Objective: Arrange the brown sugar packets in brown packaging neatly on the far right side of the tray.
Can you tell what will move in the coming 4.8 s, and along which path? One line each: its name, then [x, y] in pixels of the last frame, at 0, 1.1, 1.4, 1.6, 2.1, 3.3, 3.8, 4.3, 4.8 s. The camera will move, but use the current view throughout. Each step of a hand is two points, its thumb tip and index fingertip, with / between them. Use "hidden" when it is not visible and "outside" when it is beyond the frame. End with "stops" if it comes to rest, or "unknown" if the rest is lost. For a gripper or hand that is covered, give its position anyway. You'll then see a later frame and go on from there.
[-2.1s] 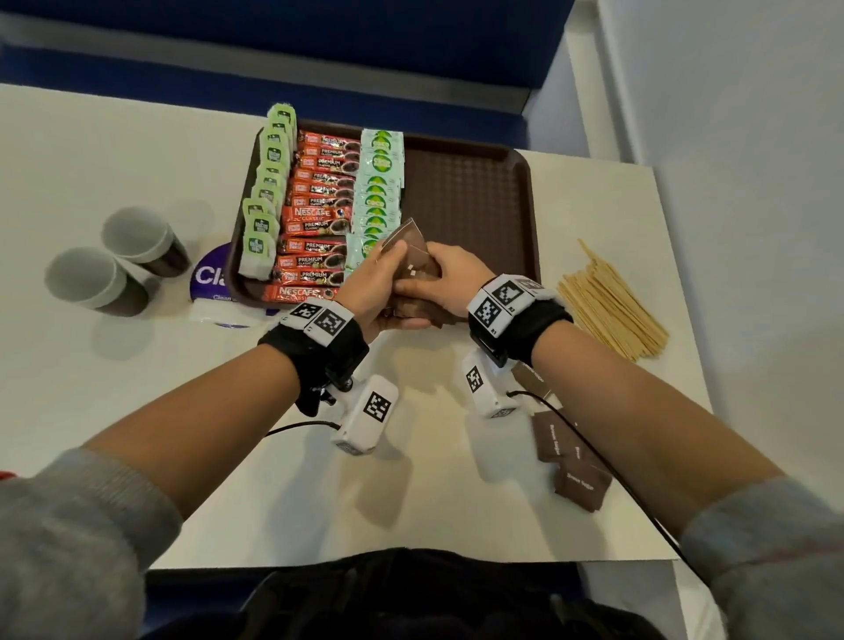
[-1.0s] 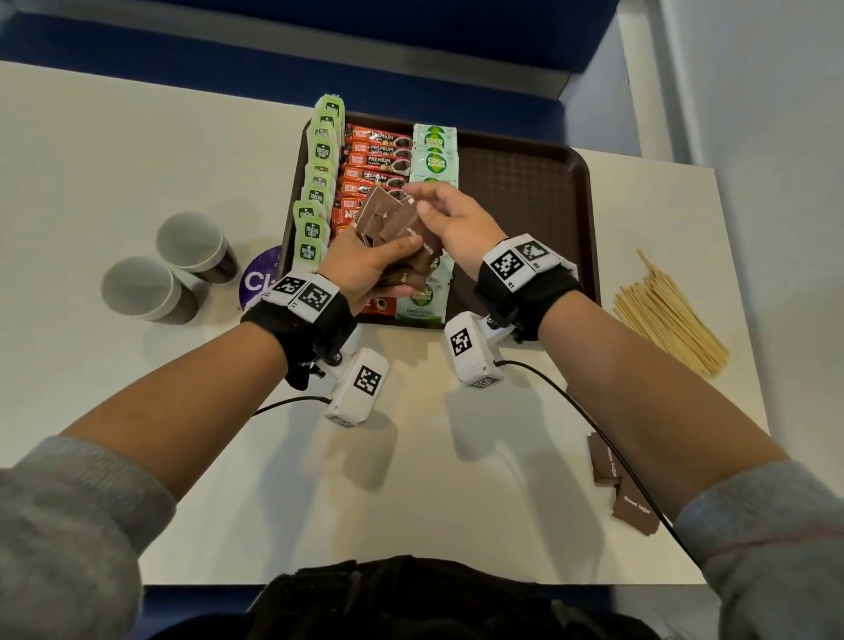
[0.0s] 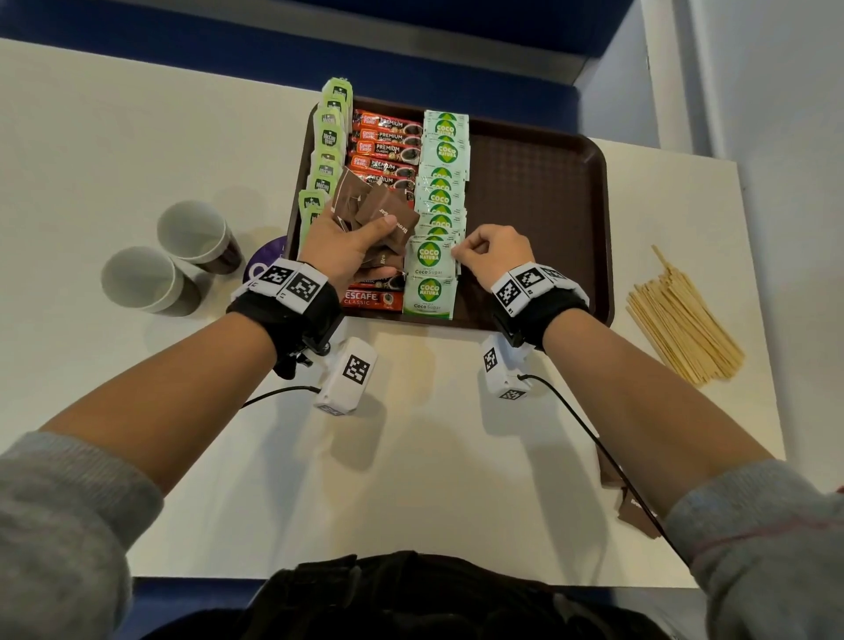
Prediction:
stack of brown sugar packets: [376, 219] [407, 192] [424, 188] [427, 183] [422, 153] [421, 144] [427, 145] [427, 143] [434, 149]
brown sugar packet: hidden [443, 194] [458, 205] [460, 204] [505, 160] [483, 152] hidden hidden hidden
brown sugar packet: hidden hidden hidden hidden hidden hidden hidden [463, 130] [473, 175]
left hand: [392, 218]/[381, 212] [435, 197]/[423, 192] [450, 201]/[437, 194] [457, 195]/[438, 189] [441, 156]/[423, 151] [441, 146]/[422, 145] [454, 152]/[443, 150] [453, 145]/[445, 146] [460, 172]/[445, 161]
right hand: [454, 245]/[463, 253] [455, 206]/[456, 201] [452, 199]/[461, 186] [467, 186]/[472, 179] [519, 163]/[517, 160] [487, 161]/[488, 148] [447, 137]/[452, 145] [472, 135]/[484, 131] [461, 163]/[464, 149]

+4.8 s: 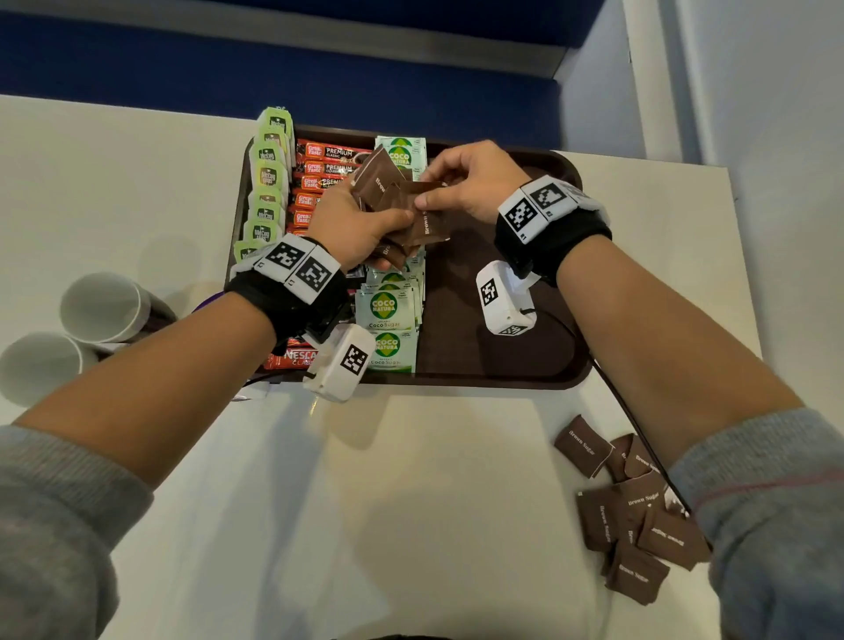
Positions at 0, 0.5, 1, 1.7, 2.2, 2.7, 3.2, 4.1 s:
brown sugar packet: [427, 214] [465, 197] [457, 186] [453, 187] hidden hidden hidden [453, 177]
brown sugar packet: hidden hidden hidden hidden [397, 214] [422, 198] [459, 189] [453, 202]
left hand: [411, 213]/[396, 198] [392, 197]/[379, 192] [390, 200]/[377, 195] [391, 200]/[377, 195] [406, 195]/[397, 195] [397, 193]/[389, 191] stops
right hand: [411, 202]/[415, 186] [477, 184]/[472, 182] [471, 187]/[478, 183] [466, 186]/[478, 182] [395, 213]/[404, 199] [430, 197]/[432, 181] [475, 182]/[474, 167] [468, 197]/[476, 183]

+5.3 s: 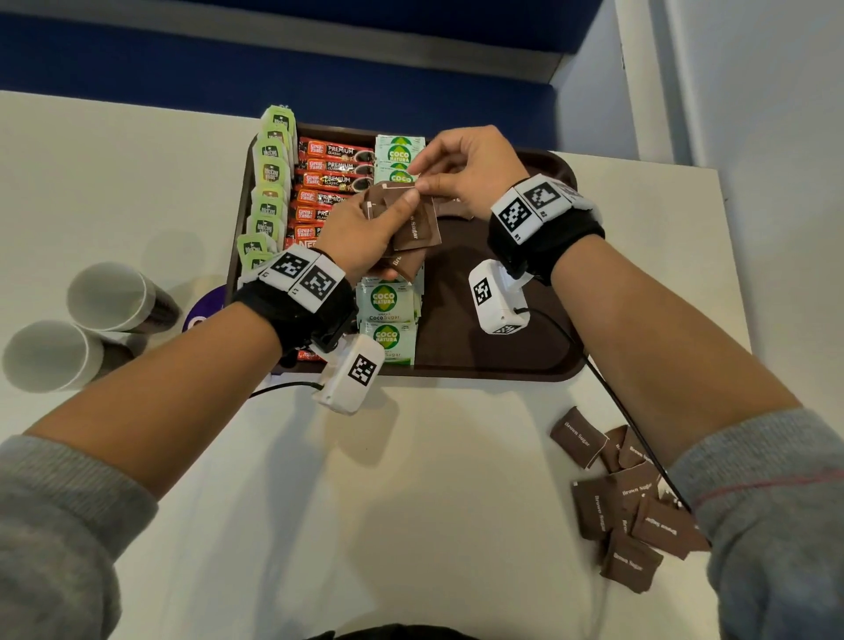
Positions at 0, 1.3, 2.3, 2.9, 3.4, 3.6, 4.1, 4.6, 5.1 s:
stack of brown sugar packets: [396, 218] [381, 208] [387, 214] [402, 236] [397, 232] [396, 233] [393, 238] [399, 234] [395, 222]
brown sugar packet: [415, 220] [462, 195] [453, 214] [453, 214] hidden hidden hidden hidden hidden
brown sugar packet: hidden hidden hidden [417, 198] [451, 205] [454, 216] [452, 220] [450, 231] [450, 231]
left hand: [415, 190]/[413, 196] [393, 185]/[390, 184] [399, 193]/[397, 188] [403, 189]/[401, 189] [398, 192]/[399, 185] [397, 191]/[398, 189] [394, 197]/[394, 197] [405, 203]/[398, 192] [385, 189]/[383, 168]
right hand: [415, 187]/[411, 174] [473, 196]/[473, 189] [443, 176]/[453, 176] [421, 199]/[424, 191] [459, 201]/[458, 196] [463, 213]/[467, 205] [464, 215]/[471, 203] [420, 199]/[431, 207] [436, 200]/[446, 186]

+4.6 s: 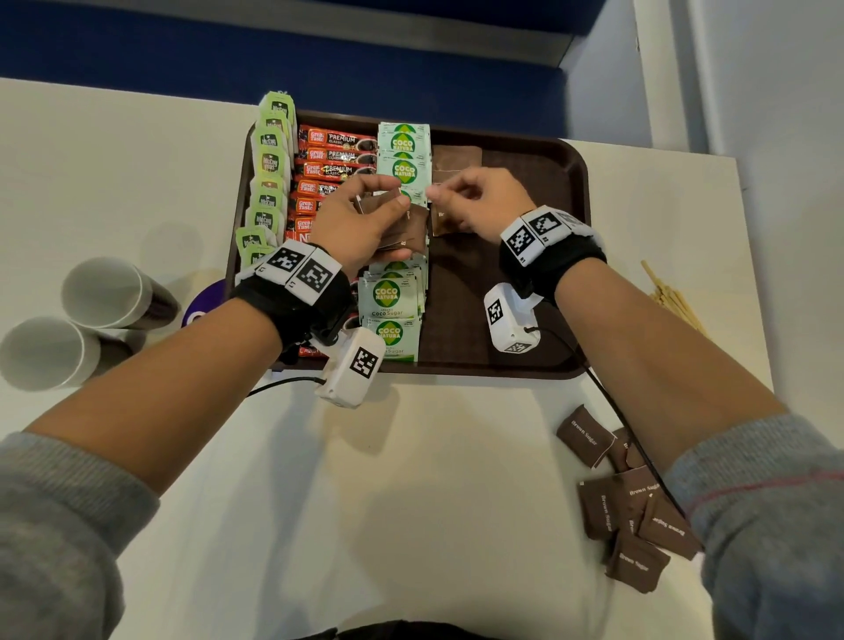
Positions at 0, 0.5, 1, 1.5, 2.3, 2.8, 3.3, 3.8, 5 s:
brown sugar packet: hidden [434, 184] [438, 186] [450, 196] [458, 230] [453, 227] hidden hidden hidden
brown sugar packet: hidden hidden hidden hidden hidden hidden [424, 238] [447, 208] [462, 242]
left hand: [408, 195]/[401, 184] [387, 181]/[386, 158] [411, 187]/[413, 188] [419, 201]/[420, 190] [411, 201]/[412, 193] [408, 204]/[410, 195] [435, 235]/[413, 199] [424, 211]/[413, 203] [400, 203]/[396, 197]
right hand: [424, 190]/[436, 199] [441, 191]/[451, 177] [435, 200]/[434, 184] [463, 194]/[460, 212] [467, 224]/[477, 222] [461, 225]/[476, 218] [408, 218]/[417, 216] [448, 191]/[435, 168] [470, 239]/[477, 237]

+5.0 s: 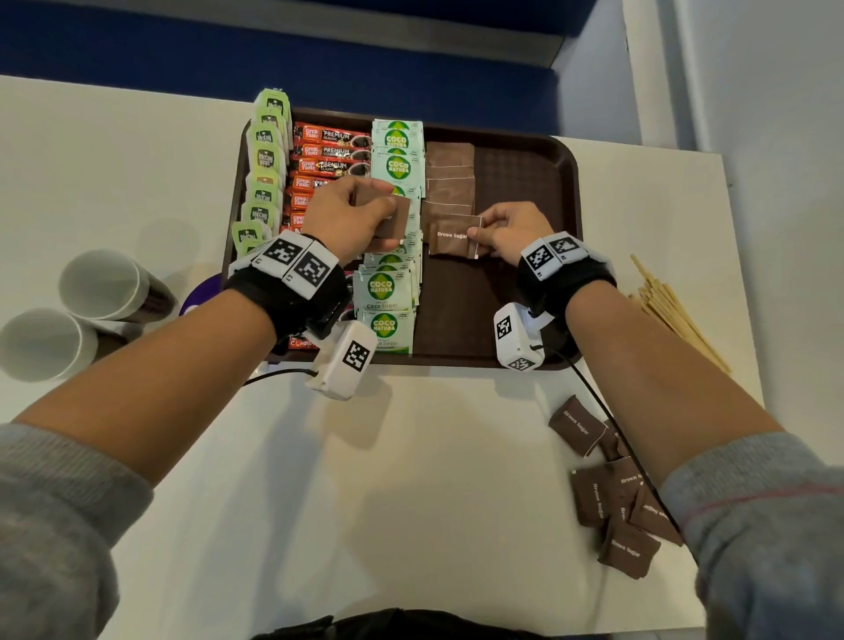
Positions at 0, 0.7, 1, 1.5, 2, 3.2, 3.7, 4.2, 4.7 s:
brown sugar packet: hidden hidden [405, 226] [438, 231] [460, 248] [452, 244] stops
left hand: [394, 197]/[390, 191] [399, 218]/[394, 199] [417, 247]/[399, 199] [421, 213]/[413, 207] [429, 233]/[430, 217] [445, 313]/[451, 251] [456, 300]/[458, 260] [590, 438]/[595, 384] [576, 452]/[567, 415]
right hand: [464, 234]/[470, 232] [458, 225]/[477, 221] [424, 195]/[436, 198] [429, 217]/[432, 213] [460, 239]/[444, 221] [460, 248]/[472, 224] [484, 253]/[494, 234] [588, 425]/[595, 375] [589, 493]/[615, 416]

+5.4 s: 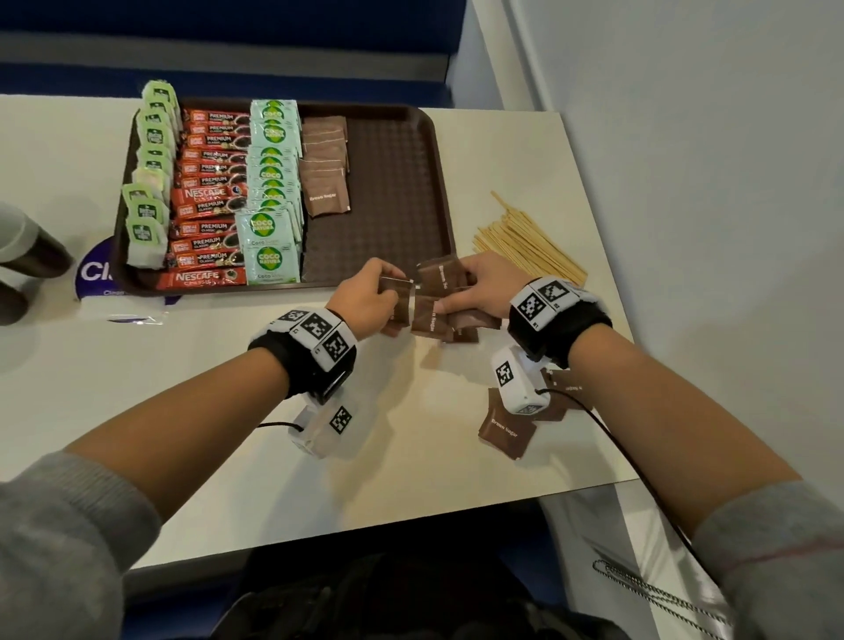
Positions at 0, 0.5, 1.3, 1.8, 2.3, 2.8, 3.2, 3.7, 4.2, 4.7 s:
bunch of brown sugar packets: [435, 300] [347, 263] [294, 240] [264, 219] [249, 203] [253, 204] [253, 203] [263, 213] [255, 205] [245, 203]
brown sugar packet: hidden hidden hidden [292, 172] [320, 200] [318, 202] [317, 204] [317, 204] hidden hidden
brown sugar packet: hidden hidden hidden hidden hidden hidden hidden [273, 187] [297, 198] [327, 199]
left hand: [388, 291]/[404, 280] [337, 236]/[340, 241] [294, 218]/[294, 224] [264, 198]/[261, 200] [244, 180]/[243, 181] [247, 182]/[247, 184] [247, 181]/[247, 183] [282, 204]/[271, 185] [273, 189]/[270, 178] [259, 193]/[253, 175]
right hand: [433, 311]/[436, 293] [346, 285]/[347, 261] [283, 208]/[281, 169] [321, 189]/[323, 183] [341, 202]/[345, 197] [339, 206]/[349, 199] [332, 199]/[350, 191] [280, 178]/[284, 183] [286, 176]/[280, 175] [339, 196]/[333, 180]

